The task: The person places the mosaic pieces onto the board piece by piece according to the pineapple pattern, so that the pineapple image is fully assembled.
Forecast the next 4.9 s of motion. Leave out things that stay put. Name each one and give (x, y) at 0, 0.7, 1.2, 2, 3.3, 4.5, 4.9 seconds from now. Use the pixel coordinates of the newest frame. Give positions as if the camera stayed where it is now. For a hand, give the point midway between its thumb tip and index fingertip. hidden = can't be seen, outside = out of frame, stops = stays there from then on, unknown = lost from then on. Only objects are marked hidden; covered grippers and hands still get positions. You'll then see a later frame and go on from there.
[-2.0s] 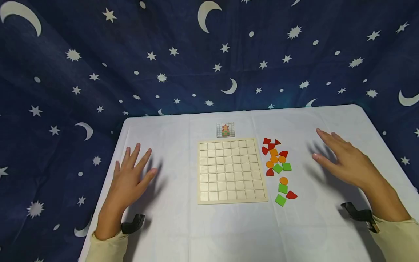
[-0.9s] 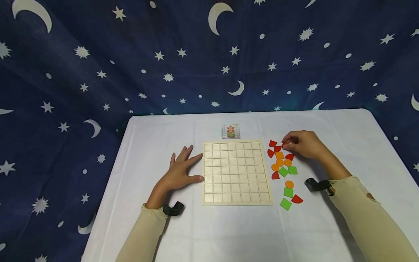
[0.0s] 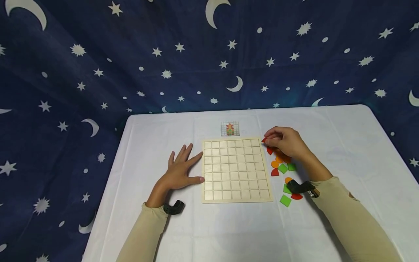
red triangle tile: (264, 140) (241, 145) (233, 147) (231, 150) stops
right hand: (267, 139) (244, 143) (235, 146) (234, 150) (242, 148) (281, 145) (283, 150)

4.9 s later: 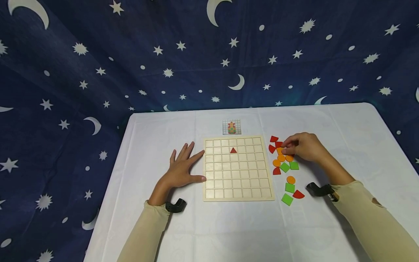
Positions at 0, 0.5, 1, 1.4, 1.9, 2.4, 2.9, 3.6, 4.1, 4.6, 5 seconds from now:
orange square tile: (280, 151) (282, 151) (277, 145) (265, 148) (251, 149) (240, 153) (236, 156) stops
right hand: (285, 149) (286, 150) (280, 145) (267, 147) (253, 148) (242, 152) (238, 155) (238, 156) (238, 157) (240, 157) (258, 142)

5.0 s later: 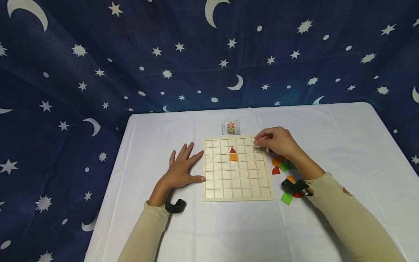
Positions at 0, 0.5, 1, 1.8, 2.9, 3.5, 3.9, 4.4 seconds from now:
red quarter-circle tile: (271, 137) (271, 137) (273, 135) (267, 135) (250, 146) (243, 154) stops
right hand: (257, 142) (273, 138) (273, 137) (268, 137) (253, 143) (246, 152) (245, 155) (245, 156)

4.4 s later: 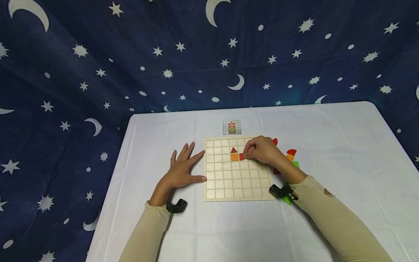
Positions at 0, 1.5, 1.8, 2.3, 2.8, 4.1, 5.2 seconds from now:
red quarter-circle tile: (275, 141) (275, 141) (275, 141) (275, 141) (278, 141) (241, 148) (227, 157)
right hand: (246, 156) (260, 139) (270, 135) (276, 140) (281, 145) (242, 148) (229, 157)

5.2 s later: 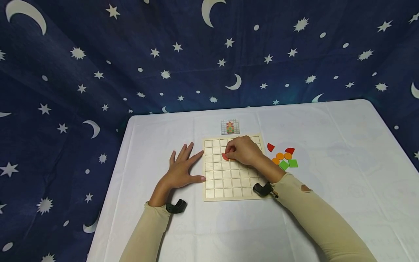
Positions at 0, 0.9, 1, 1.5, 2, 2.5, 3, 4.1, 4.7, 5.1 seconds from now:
orange circle tile: (280, 156) (280, 156) (280, 156) (280, 156) (280, 156) (280, 156) (281, 157) (250, 158) (235, 164) (235, 165)
right hand: (228, 156) (227, 156) (227, 156) (233, 152) (257, 148) (279, 152) (283, 158) (252, 157) (237, 164) (237, 165)

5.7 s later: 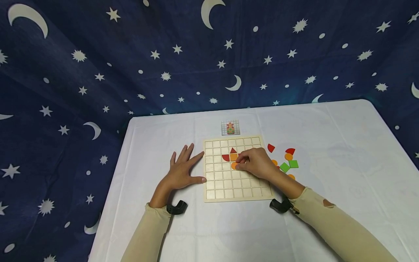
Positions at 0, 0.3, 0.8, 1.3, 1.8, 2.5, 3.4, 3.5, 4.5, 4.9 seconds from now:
red quarter-circle tile: (271, 148) (271, 148) (271, 148) (270, 147) (270, 146) (264, 146) (246, 163) (245, 164) stops
right hand: (238, 166) (245, 159) (269, 143) (270, 147) (271, 147) (264, 149) (248, 164) stops

